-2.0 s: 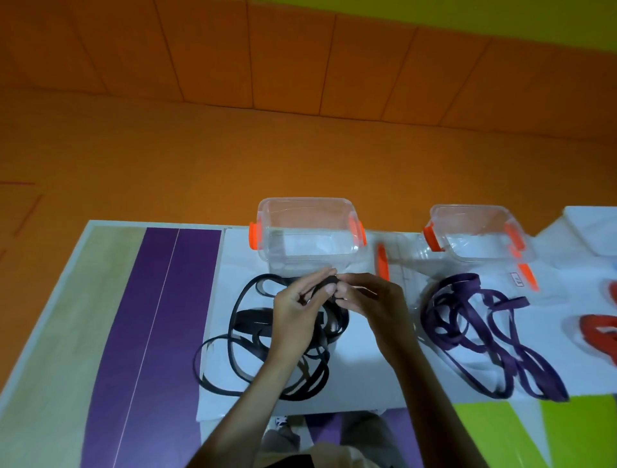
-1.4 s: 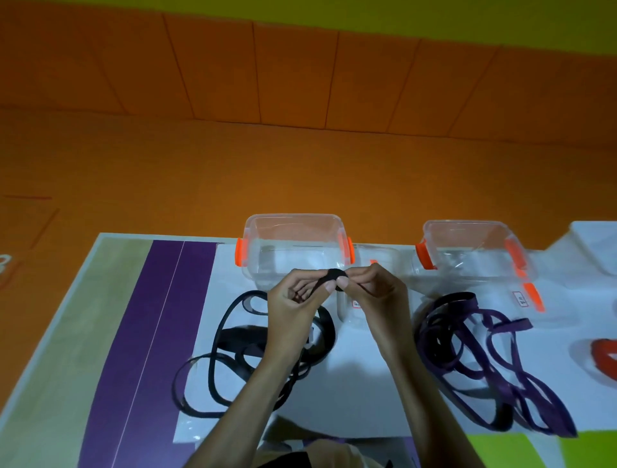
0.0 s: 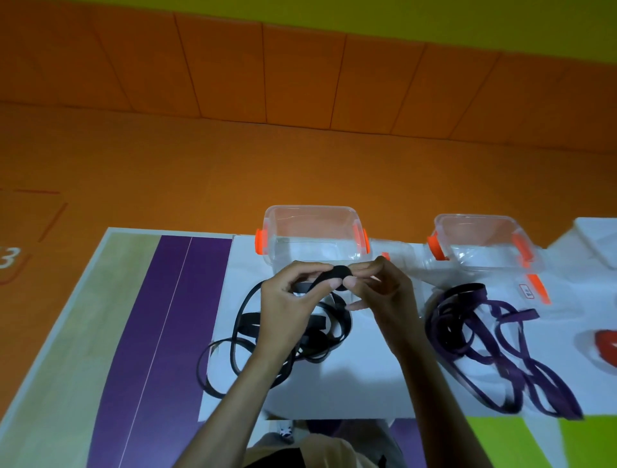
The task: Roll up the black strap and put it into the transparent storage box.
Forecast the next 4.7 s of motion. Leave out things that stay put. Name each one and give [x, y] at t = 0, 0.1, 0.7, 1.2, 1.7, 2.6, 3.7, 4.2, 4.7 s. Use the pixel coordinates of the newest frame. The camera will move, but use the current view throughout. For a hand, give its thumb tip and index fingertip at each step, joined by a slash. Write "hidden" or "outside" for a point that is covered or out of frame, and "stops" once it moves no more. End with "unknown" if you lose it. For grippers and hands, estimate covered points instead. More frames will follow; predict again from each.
narrow black strap: [336, 275] [339, 279] [345, 273] [353, 259] [379, 256] [357, 267] [362, 278] [374, 266] [388, 258]
left hand: [336, 281]/[332, 269] [339, 286]/[331, 277] [341, 285]/[336, 275] [345, 261]/[341, 259] [374, 258]/[371, 243] [355, 269]/[350, 253] [353, 282]/[352, 265] [366, 266]/[366, 252] [381, 263]/[379, 249]
right hand: [347, 276]/[355, 278] [346, 279]/[359, 283] [357, 274]/[361, 270] [363, 265]/[368, 260] [382, 256]/[393, 260] [366, 267]/[373, 265] [370, 280]/[375, 263] [381, 265]/[385, 256] [392, 261]/[401, 257]

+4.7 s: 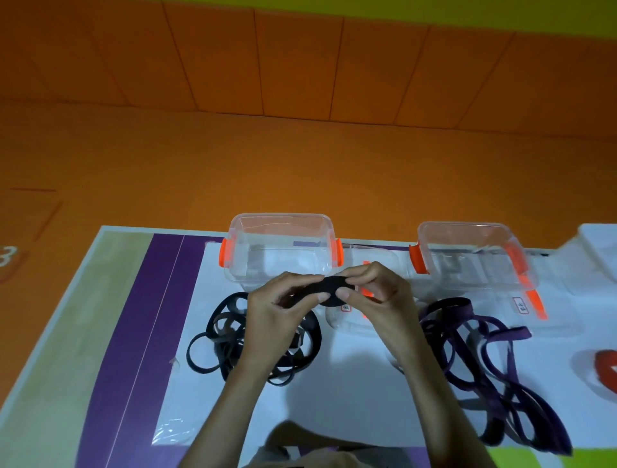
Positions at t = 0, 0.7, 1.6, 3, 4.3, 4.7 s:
narrow black strap: [334, 290] [293, 310] [277, 318] [345, 289] [257, 343] [269, 335]
left hand: [325, 295]/[322, 279] [278, 318]/[275, 299] [262, 326]/[258, 309] [328, 294]/[320, 278] [245, 347]/[240, 318] [255, 331]/[250, 316]
right hand: [339, 291]/[348, 289] [305, 313]/[314, 307] [290, 319]/[309, 316] [355, 292]/[369, 281] [269, 337]/[278, 329] [281, 334]/[294, 320]

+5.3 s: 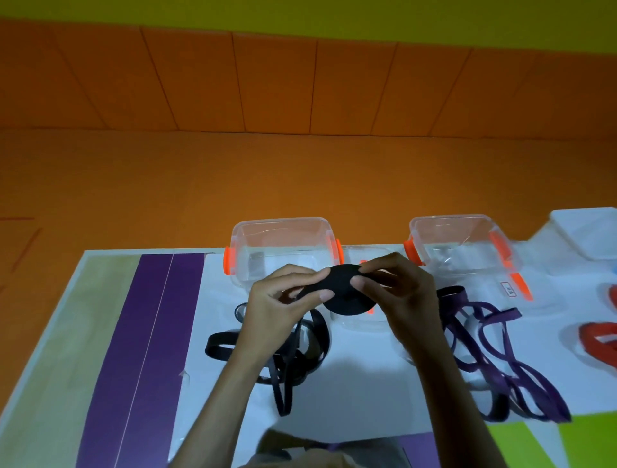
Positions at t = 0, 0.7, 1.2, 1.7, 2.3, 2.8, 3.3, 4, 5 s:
narrow black strap: [346, 290] [377, 268] [355, 284] [336, 287] [329, 292] [311, 299] [292, 305] [284, 309] [297, 322]
left hand: [328, 294]/[327, 272] [359, 274]/[357, 255] [341, 285]/[338, 270] [321, 289]/[317, 268] [311, 295]/[306, 277] [293, 303]/[289, 279] [271, 306]/[263, 290] [267, 312]/[260, 293] [280, 321]/[279, 298]
right hand: [354, 281]/[362, 273] [382, 260]/[390, 247] [360, 278]/[377, 266] [340, 285]/[344, 261] [332, 288]/[344, 276] [307, 294]/[331, 281] [299, 301]/[316, 283] [288, 302]/[319, 292] [299, 314]/[312, 294]

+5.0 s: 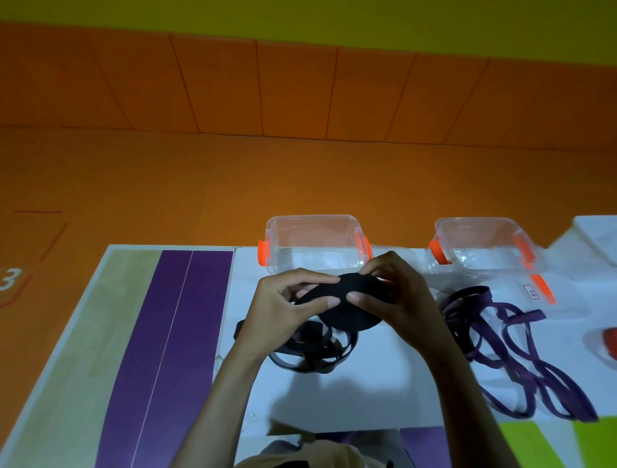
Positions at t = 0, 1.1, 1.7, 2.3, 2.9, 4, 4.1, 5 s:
narrow black strap: [351, 301] [353, 323] [349, 321] [338, 317] [336, 288] [314, 260] stops
left hand: [334, 299]/[335, 278] [331, 301]/[328, 293] [322, 295]/[315, 292] [310, 292]/[308, 288] [313, 286]/[304, 272] [303, 252]/[299, 250] [303, 252]/[299, 250] [299, 245]/[307, 242]
right hand: [352, 294]/[364, 276] [348, 308]/[351, 285] [350, 299]/[353, 285] [343, 307]/[354, 291] [342, 281]/[353, 267] [324, 261]/[326, 263] [324, 262]/[326, 265] [346, 250]/[339, 244]

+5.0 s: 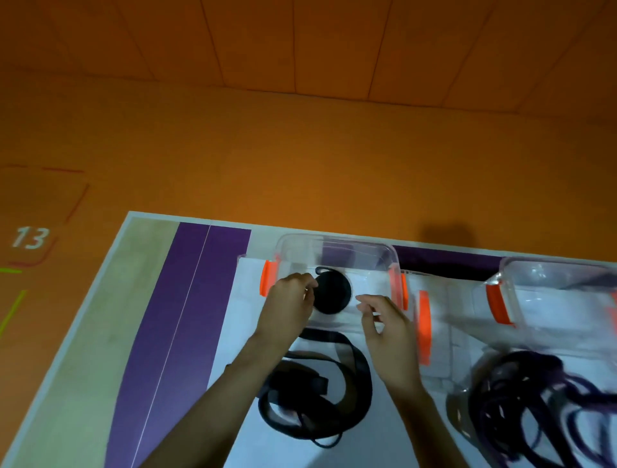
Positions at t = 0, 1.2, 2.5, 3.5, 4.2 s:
wide black strap: [308, 386] [300, 418] [313, 451] outside outside
left hand: [305, 289]/[316, 284] [222, 410]/[216, 374] [327, 403]/[325, 401] outside/[355, 423] [365, 467]/[353, 437]
right hand: [367, 310]/[358, 299] [364, 462]/[351, 437] [362, 387]/[357, 387] [409, 413]/[417, 407] [397, 427]/[403, 422]

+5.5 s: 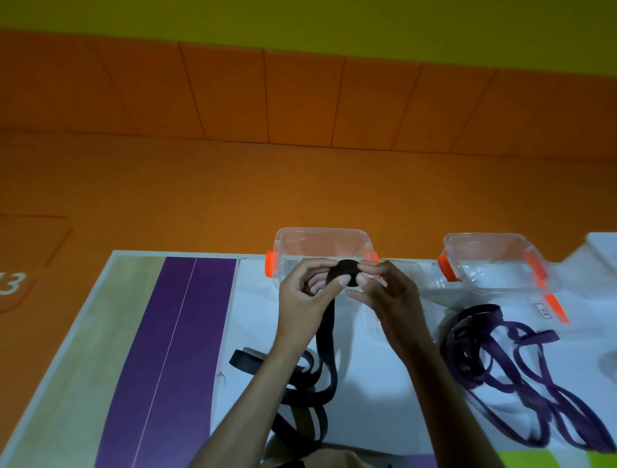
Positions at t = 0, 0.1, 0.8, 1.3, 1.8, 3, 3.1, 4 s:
wide black strap: [325, 338] [325, 339] [328, 349] [329, 349] [325, 342] [365, 294] [369, 287] [384, 284]
left hand: [344, 279]/[338, 268] [347, 283]/[333, 279] [345, 293]/[340, 279] [353, 304]/[348, 287] [341, 304]/[337, 290] [359, 301]/[353, 286] [361, 299]/[358, 278] [378, 293]/[371, 279]
right hand: [358, 279]/[360, 277] [354, 281]/[361, 278] [354, 293]/[362, 278] [364, 296]/[371, 277] [364, 295]/[365, 280] [373, 293]/[386, 293] [380, 288]/[389, 282] [395, 287]/[408, 286]

